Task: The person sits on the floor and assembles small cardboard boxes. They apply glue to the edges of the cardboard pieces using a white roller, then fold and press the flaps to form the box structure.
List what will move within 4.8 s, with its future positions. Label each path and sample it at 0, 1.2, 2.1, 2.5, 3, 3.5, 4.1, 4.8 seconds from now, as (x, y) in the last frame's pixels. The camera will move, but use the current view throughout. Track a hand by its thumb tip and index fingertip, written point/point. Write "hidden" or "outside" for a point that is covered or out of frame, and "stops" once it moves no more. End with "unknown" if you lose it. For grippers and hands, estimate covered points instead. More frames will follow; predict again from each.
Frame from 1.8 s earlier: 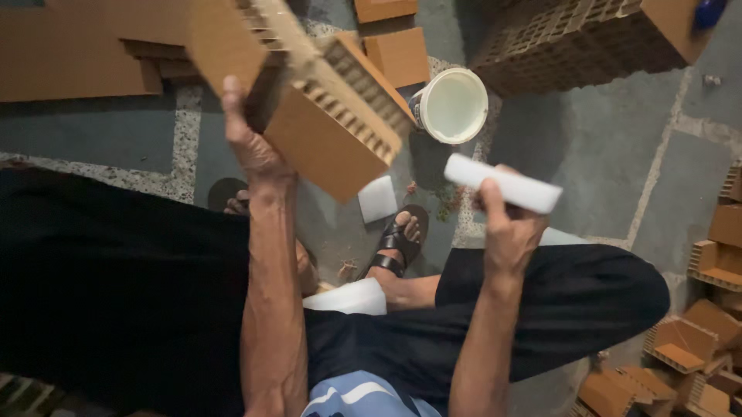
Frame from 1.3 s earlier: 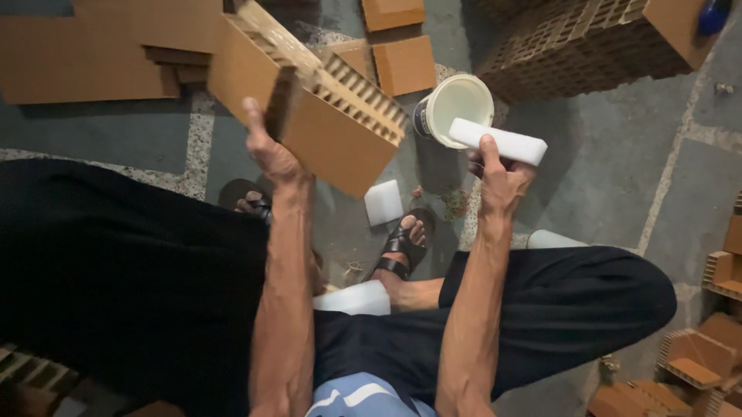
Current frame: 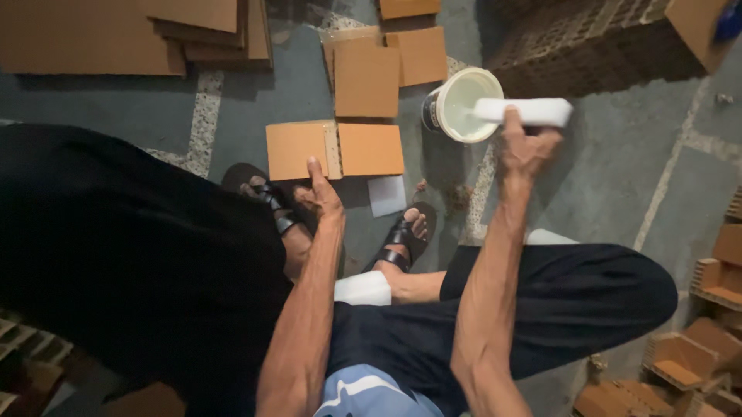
three-panel honeycomb cardboard piece: (348, 130) (367, 118) (367, 124) (368, 118) (363, 129) (363, 133) (366, 133) (357, 135)
white foam glue applicator: (522, 112) (392, 106) (398, 150) (407, 120) (463, 151) (483, 109) (485, 127) (363, 182)
left hand: (314, 161)/(314, 169) (350, 160)/(350, 152) (344, 160)/(350, 151) (347, 159)/(351, 148) (341, 164)/(326, 164) (329, 179)/(296, 182) (331, 179)/(297, 179) (329, 175)/(299, 185)
right hand: (509, 112)/(522, 119) (380, 109)/(396, 108) (390, 156)/(398, 152) (394, 125)/(408, 118) (449, 151)/(454, 145) (467, 107)/(485, 106) (473, 128)/(485, 130) (353, 183)/(365, 174)

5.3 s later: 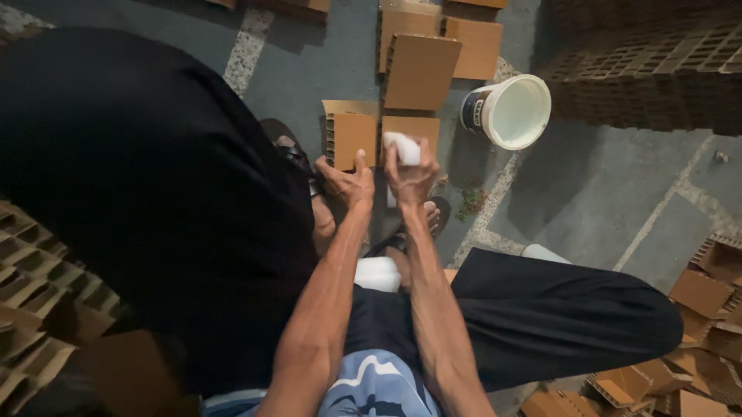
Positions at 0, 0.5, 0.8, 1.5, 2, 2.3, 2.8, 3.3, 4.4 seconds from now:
three-panel honeycomb cardboard piece: (394, 114) (394, 109) (395, 116) (387, 152) (387, 165) (382, 163) (388, 164) stops
white foam glue applicator: (402, 147) (400, 128) (397, 159) (428, 158) (400, 156) (400, 144) (401, 99) (398, 108) (414, 82)
left hand: (361, 152)/(329, 156) (361, 152)/(329, 155) (361, 151)/(329, 154) (364, 197)/(332, 194) (364, 197)/(334, 191) stops
right hand: (394, 142)/(407, 140) (390, 127)/(402, 124) (389, 160)/(401, 159) (416, 153)/(427, 149) (390, 154)/(401, 148) (394, 141)/(404, 132) (393, 93)/(406, 83) (390, 112)/(399, 117) (401, 87)/(410, 87)

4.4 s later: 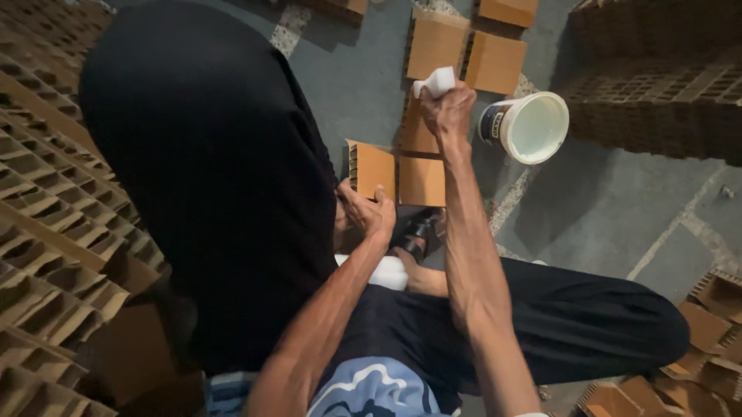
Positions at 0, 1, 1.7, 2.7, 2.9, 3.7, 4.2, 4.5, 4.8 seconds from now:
three-panel honeycomb cardboard piece: (406, 160) (403, 153) (427, 118) (424, 115) (421, 112) (421, 111) (424, 111) stops
white foam glue applicator: (435, 82) (543, 161) (590, 138) (451, 159) (448, 148) (448, 121) (451, 170) (519, 167) (544, 174)
left hand: (379, 188)/(348, 178) (363, 168)/(346, 149) (391, 83)/(404, 41) (388, 84)/(399, 45) (388, 86)/(399, 46) (391, 88)/(401, 46) (390, 86)/(399, 43) (388, 85)/(402, 47) (395, 85)/(410, 56)
right hand: (422, 86)/(431, 87) (527, 150)/(537, 148) (575, 131)/(589, 132) (442, 156)/(453, 149) (441, 142)/(453, 135) (438, 121)/(446, 115) (443, 167)/(450, 163) (507, 160)/(514, 162) (533, 162)/(536, 163)

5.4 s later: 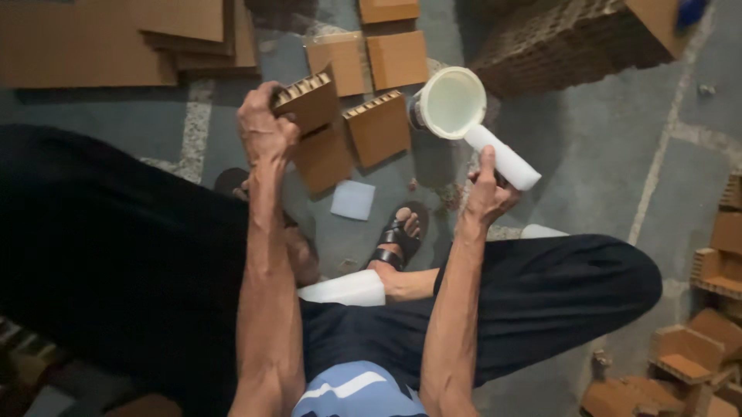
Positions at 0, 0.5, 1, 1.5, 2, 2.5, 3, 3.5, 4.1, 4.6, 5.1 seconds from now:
white foam glue applicator: (502, 156) (475, 135) (437, 170) (436, 162) (468, 151) (461, 167) (450, 168) (445, 178) (439, 163) stops
right hand: (489, 149)/(497, 148) (462, 175)/(490, 122) (432, 182)/(434, 174) (432, 177)/(437, 171) (462, 168)/(475, 163) (467, 156)/(461, 155) (462, 154)/(452, 153) (449, 167)/(445, 169) (432, 167)/(450, 161) (428, 158)/(448, 157) (384, 153)/(395, 130)

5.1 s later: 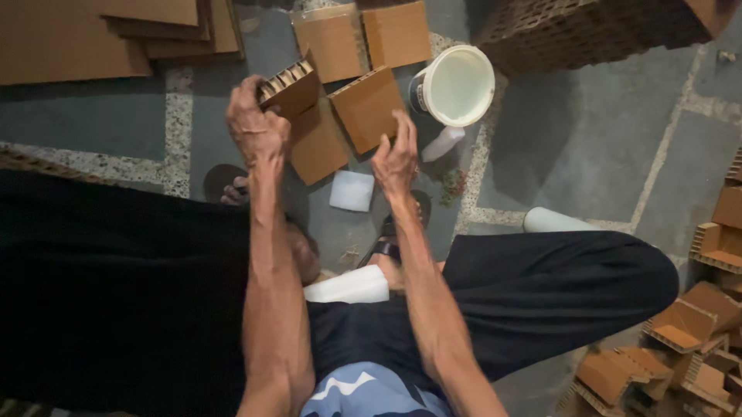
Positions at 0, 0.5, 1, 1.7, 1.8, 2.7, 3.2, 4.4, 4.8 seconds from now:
three-panel honeycomb cardboard piece: (328, 116) (318, 131) (308, 132) (308, 139) (307, 141) (312, 158) (317, 155) (331, 149) (332, 159)
left hand: (265, 112)/(261, 82) (261, 118)/(256, 93) (262, 117)/(256, 93) (295, 121)/(280, 92) (302, 113)/(294, 85) (309, 143)/(316, 114) (309, 143)/(323, 116) (337, 144)/(333, 115) (339, 146)/(333, 117)
right hand: (386, 143)/(398, 118) (365, 137)/(390, 106) (340, 142)/(351, 122) (328, 158)/(343, 133) (328, 158)/(343, 132) (330, 160)/(342, 131) (334, 158)/(343, 133) (350, 162)/(366, 136) (429, 184)/(451, 181)

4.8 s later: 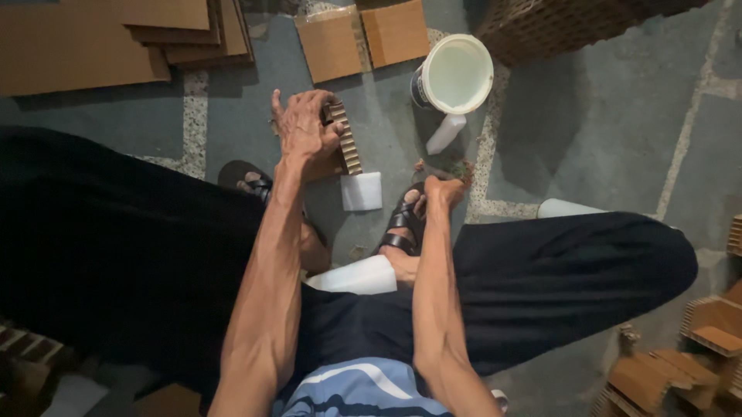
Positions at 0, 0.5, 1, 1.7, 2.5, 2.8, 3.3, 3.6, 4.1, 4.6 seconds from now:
thin rubber band: hidden hidden hidden hidden (358, 140) (354, 140) (362, 157) (349, 145) (384, 135) hidden
right hand: (435, 174)/(458, 171) (431, 163)/(435, 168) (416, 168)/(419, 175) (414, 169)/(415, 170) (353, 138)/(354, 140) (357, 139)/(358, 140) (366, 162)/(361, 157) (370, 140)/(359, 138) (375, 145)/(388, 117) (319, 142)/(344, 98)

